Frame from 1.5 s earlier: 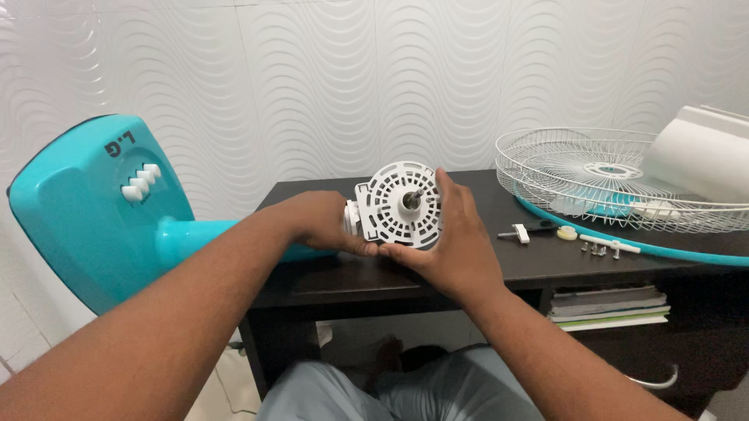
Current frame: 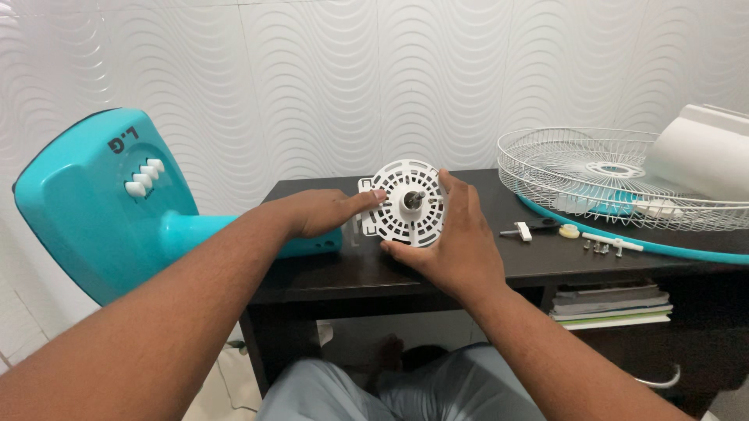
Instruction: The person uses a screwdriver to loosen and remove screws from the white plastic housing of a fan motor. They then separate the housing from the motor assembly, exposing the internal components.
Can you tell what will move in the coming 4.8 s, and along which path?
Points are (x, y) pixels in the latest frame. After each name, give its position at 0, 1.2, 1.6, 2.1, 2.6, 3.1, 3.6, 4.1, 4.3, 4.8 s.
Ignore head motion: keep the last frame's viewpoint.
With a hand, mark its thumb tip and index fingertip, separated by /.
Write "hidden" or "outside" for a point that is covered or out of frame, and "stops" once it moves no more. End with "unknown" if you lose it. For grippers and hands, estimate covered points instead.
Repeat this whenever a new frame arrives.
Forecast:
small metal screw: (586, 246) (586, 246) (586, 246) (554, 220) (520, 194) (393, 174) (386, 199) (386, 208) stops
left hand: (382, 196)/(357, 221) (384, 197)/(346, 225) (380, 197)/(345, 229) (380, 198)/(344, 231) (381, 198)/(346, 233) (383, 196)/(351, 234) (384, 195)/(352, 234) (383, 197)/(352, 235) (384, 197)/(350, 240) (385, 197)/(348, 242)
right hand: (386, 247)/(447, 172) (513, 238)/(559, 204) (602, 249)/(618, 237) (580, 248)/(587, 243) (523, 199)/(534, 200) (400, 177)/(399, 165) (396, 206)/(398, 199) (394, 216)/(397, 206) stops

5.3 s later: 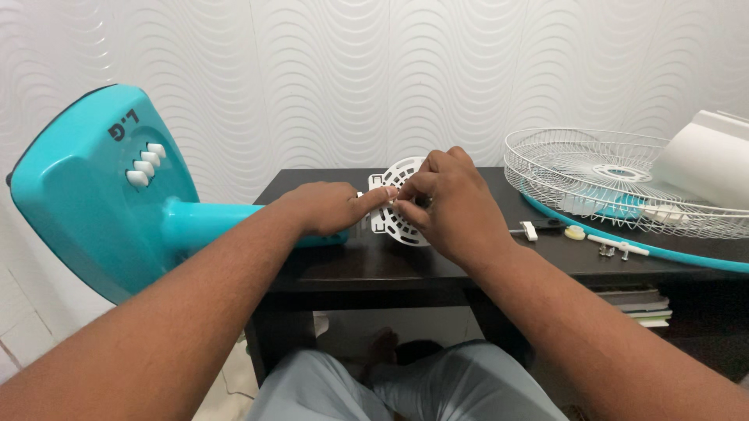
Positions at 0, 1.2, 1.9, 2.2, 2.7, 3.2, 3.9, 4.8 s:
left hand: (392, 191)/(348, 235) (390, 189)/(342, 237) (390, 190)/(353, 220) (392, 188)/(355, 218) (392, 188)/(356, 218) (389, 187)/(358, 225) stops

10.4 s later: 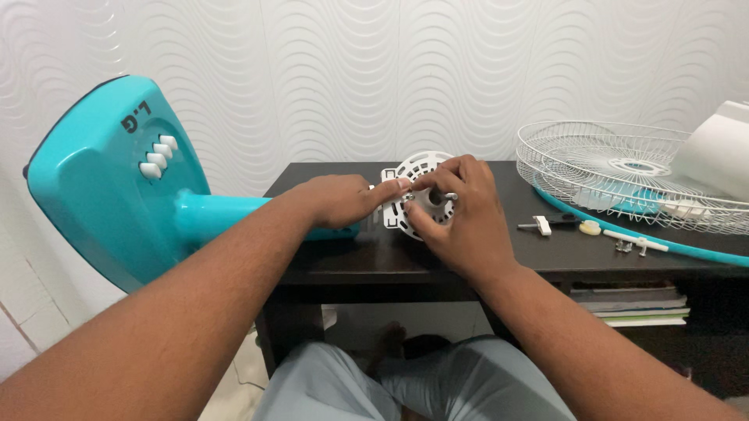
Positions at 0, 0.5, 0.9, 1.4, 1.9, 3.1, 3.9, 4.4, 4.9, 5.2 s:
left hand: (406, 180)/(369, 215) (405, 182)/(360, 226) (407, 183)/(366, 223) (404, 183)/(364, 222) (406, 183)/(364, 220) (404, 182)/(361, 228) stops

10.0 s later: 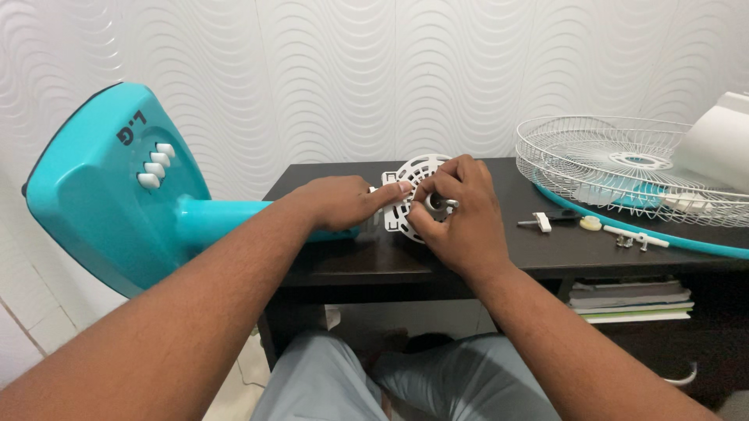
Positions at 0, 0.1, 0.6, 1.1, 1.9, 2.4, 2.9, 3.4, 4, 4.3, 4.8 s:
yellow-handled screwdriver: hidden hidden hidden hidden hidden hidden hidden (476, 223) (475, 222) (483, 216) (507, 178)
left hand: (406, 186)/(358, 231) (406, 186)/(361, 229) (407, 186)/(359, 228) (407, 186)/(355, 233) (408, 185)/(361, 226) (409, 187)/(370, 222) (408, 188)/(359, 229) (408, 186)/(367, 218) (401, 180)/(366, 209) stops
right hand: (417, 208)/(424, 201) (417, 208)/(424, 201) (415, 209)/(424, 201) (413, 205)/(424, 197) (414, 203)/(424, 200) (414, 205)/(424, 202) (414, 204)/(424, 200) (459, 272)/(487, 208) (463, 243)/(490, 234) (504, 219)/(516, 227) (555, 175)/(554, 172)

